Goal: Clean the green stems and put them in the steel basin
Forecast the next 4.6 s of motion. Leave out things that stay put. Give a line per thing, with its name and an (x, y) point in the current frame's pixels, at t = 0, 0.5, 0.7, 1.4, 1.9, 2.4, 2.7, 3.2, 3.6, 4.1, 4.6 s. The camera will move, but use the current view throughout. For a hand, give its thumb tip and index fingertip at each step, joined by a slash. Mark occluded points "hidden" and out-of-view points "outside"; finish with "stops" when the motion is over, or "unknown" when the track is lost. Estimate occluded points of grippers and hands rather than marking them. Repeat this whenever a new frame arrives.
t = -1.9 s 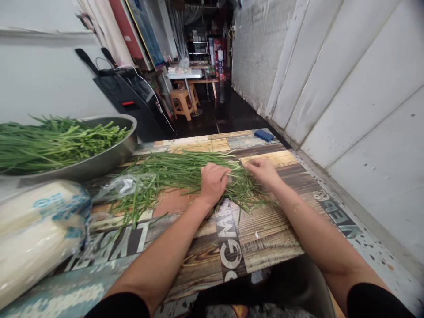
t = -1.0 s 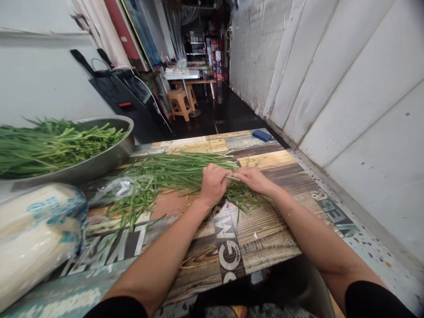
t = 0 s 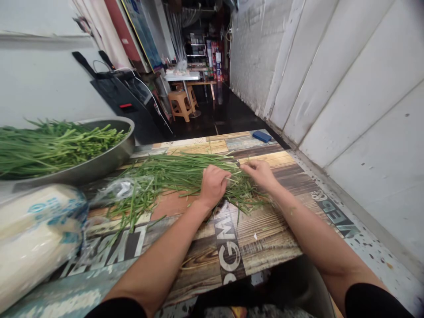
left hand: (228, 176)/(231, 178) (211, 166)/(211, 161) (215, 166)/(215, 164) (220, 167)/(218, 160) (219, 168)/(219, 162) (225, 173)/(229, 173) (227, 174)/(232, 172) (227, 176)/(232, 175) (224, 174)/(228, 173) (228, 175)/(231, 174) (228, 175)/(231, 177)
right hand: (241, 167)/(244, 173) (237, 167)/(234, 163) (235, 169)/(236, 169) (233, 167)/(233, 165) (234, 165)/(235, 168) (232, 172)/(231, 170) (237, 171)/(236, 170) (238, 174)/(237, 174) (243, 161)/(244, 164) (233, 173)/(231, 175) (243, 160)/(241, 161)

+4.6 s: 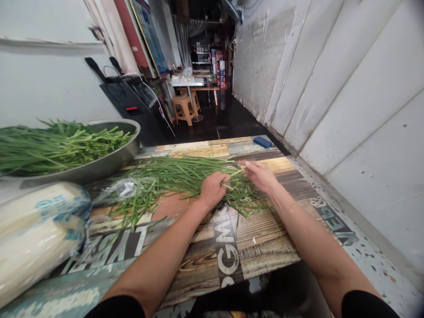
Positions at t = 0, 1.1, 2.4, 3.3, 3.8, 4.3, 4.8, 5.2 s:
left hand: (229, 178)/(231, 181) (228, 179)/(231, 179) (228, 178)/(230, 176) (215, 171)/(218, 164) (212, 170)/(218, 161) (225, 178)/(232, 174) stops
right hand: (244, 164)/(241, 165) (243, 170)/(247, 172) (241, 170)/(243, 171) (236, 171)/(236, 173) (242, 166)/(241, 165) (238, 174)/(239, 171) (239, 172)/(249, 178) (240, 168)/(243, 175)

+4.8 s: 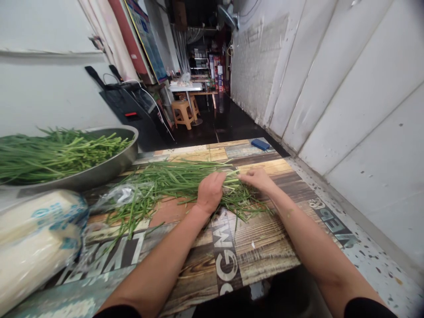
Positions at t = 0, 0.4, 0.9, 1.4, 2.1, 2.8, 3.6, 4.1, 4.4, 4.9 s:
left hand: (221, 180)/(226, 177) (220, 182)/(227, 177) (212, 172)/(214, 166) (215, 174)/(220, 167) (220, 184)/(227, 179) (207, 171)/(210, 166) (219, 181)/(227, 176) (220, 181)/(226, 180) (221, 179)/(224, 178) (222, 182)/(229, 179)
right hand: (237, 175)/(247, 180) (237, 171)/(241, 177) (240, 172)/(241, 174) (235, 174)/(234, 174) (249, 161)/(249, 173) (235, 172)/(233, 172) (232, 175)/(233, 171) (240, 182)/(240, 185) (244, 178)/(242, 170) (237, 170)/(242, 179)

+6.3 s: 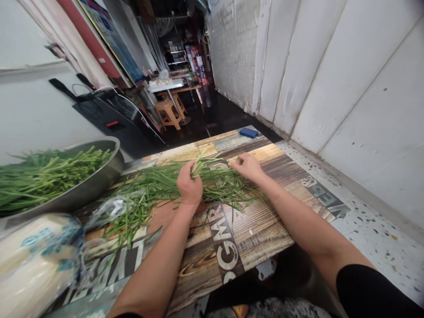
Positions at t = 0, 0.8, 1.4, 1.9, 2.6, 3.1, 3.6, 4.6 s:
bunch of green stems: (180, 182) (177, 183) (189, 184) (189, 184) (188, 183) (181, 182) (186, 181) (178, 181)
left hand: (196, 169)/(198, 162) (193, 166)/(194, 161) (211, 179)/(219, 172) (212, 177)/(215, 180) (209, 175)/(215, 170) (199, 170)/(203, 164) (207, 175)/(215, 169) (199, 168)/(200, 161)
right hand: (229, 163)/(235, 166) (225, 169)/(225, 169) (225, 173)/(222, 172) (230, 166)/(230, 164) (229, 153)/(234, 161) (223, 168)/(223, 170) (231, 150)/(235, 159) (228, 172)/(229, 174)

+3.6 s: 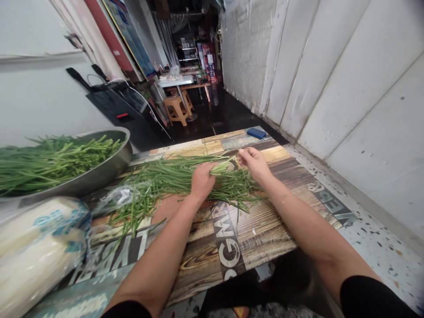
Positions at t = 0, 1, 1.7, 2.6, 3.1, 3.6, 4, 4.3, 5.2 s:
left hand: (212, 172)/(221, 166) (206, 164)/(207, 157) (209, 166)/(213, 162) (216, 168)/(221, 165) (220, 171)/(222, 172) (224, 168)/(221, 176) (221, 168)/(219, 177) stops
right hand: (240, 149)/(242, 158) (233, 171)/(234, 173) (239, 163)/(234, 159) (232, 162)/(231, 162) (231, 161)/(232, 161) (223, 165)/(228, 170) (243, 147)/(247, 158) (233, 159)/(237, 163) (239, 160)/(242, 165)

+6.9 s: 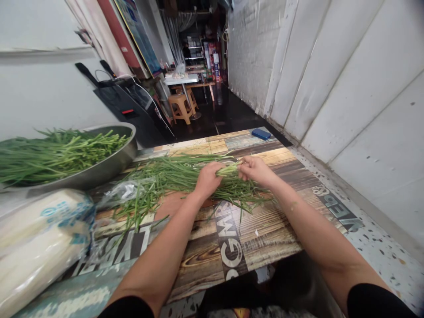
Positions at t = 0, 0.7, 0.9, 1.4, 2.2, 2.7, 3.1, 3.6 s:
left hand: (224, 171)/(228, 170) (227, 169)/(226, 169) (227, 168)/(226, 172) (229, 168)/(225, 174) (229, 171)/(225, 177) (228, 170)/(222, 178) (228, 170)/(222, 177) (228, 169)/(224, 173)
right hand: (236, 168)/(239, 168) (233, 165)/(235, 168) (232, 165)/(232, 165) (232, 167)/(229, 165) (238, 166)/(239, 166) (238, 167)/(234, 163) (235, 171)/(240, 172) (233, 162)/(234, 164)

